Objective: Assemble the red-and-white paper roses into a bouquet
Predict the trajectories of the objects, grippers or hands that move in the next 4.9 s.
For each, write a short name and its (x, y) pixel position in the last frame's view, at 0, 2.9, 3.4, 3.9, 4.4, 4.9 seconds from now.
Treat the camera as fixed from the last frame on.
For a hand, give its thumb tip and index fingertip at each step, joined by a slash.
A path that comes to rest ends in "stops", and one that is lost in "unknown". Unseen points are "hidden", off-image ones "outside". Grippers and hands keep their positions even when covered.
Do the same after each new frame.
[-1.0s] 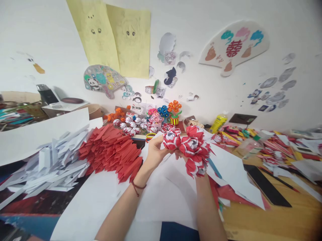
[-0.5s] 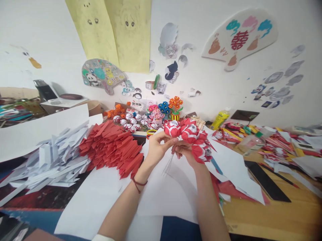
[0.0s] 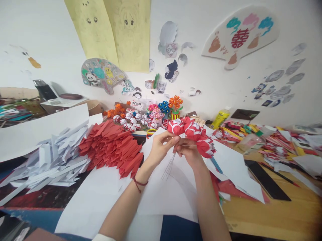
bunch of red-and-white paper roses: (191, 134) (185, 132) (189, 132) (183, 132) (177, 128) (176, 129)
left hand: (179, 138)/(178, 140) (176, 134)/(177, 136) (184, 145)/(185, 144) (178, 142)/(180, 147) (172, 138)/(171, 146) (172, 137)/(172, 146)
right hand: (176, 146)/(176, 149) (174, 140)/(177, 146) unknown

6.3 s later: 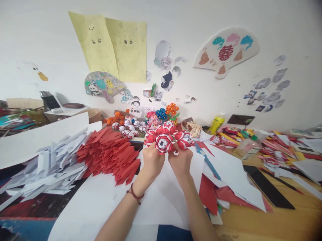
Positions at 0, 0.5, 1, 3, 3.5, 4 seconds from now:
bunch of red-and-white paper roses: (168, 138) (168, 137) (168, 137) (180, 134) (186, 139) (184, 139)
left hand: (160, 145)/(163, 151) (166, 144)/(166, 146) (166, 145)/(165, 153) (173, 148)/(172, 147) (176, 152)/(173, 163) (175, 153)/(173, 162)

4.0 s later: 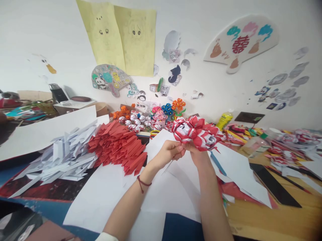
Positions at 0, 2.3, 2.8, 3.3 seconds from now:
bunch of red-and-white paper roses: (195, 133) (184, 152) (186, 152) (186, 135)
left hand: (186, 146)/(182, 156) (169, 130)/(175, 127) (163, 128)/(171, 125) (170, 134)/(170, 120)

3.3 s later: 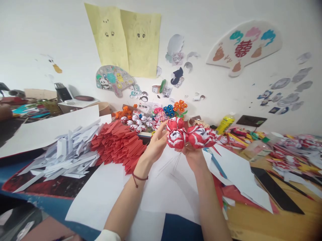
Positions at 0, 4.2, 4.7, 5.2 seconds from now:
bunch of red-and-white paper roses: (188, 136) (176, 133) (177, 143) (171, 137)
left hand: (173, 134)/(172, 121) (173, 139)/(173, 137) (165, 141)/(167, 147) (169, 137)/(167, 135)
right hand: (180, 147)/(179, 144) (175, 143)/(173, 143) (174, 169)/(201, 125) (207, 145)/(204, 125)

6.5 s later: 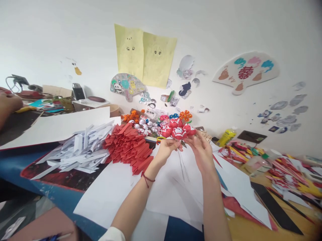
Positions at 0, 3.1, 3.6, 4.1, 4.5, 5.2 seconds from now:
bunch of red-and-white paper roses: (177, 130) (181, 142) (181, 144) (181, 145) (185, 146) (189, 148)
right hand: (195, 137)/(194, 129) (193, 144)/(189, 132) (192, 144)/(191, 131) (205, 155)/(201, 140) (191, 168)/(203, 138) (195, 161)/(203, 136)

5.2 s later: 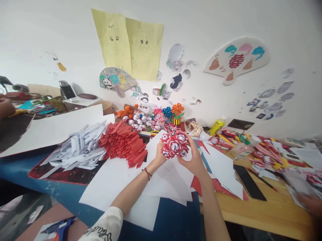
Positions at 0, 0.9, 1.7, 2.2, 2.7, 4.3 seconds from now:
right hand: (179, 155)/(186, 133) (175, 147)/(186, 137) (176, 149)/(187, 139) (170, 157)/(178, 153) (164, 150)/(169, 149) (165, 155)/(174, 152)

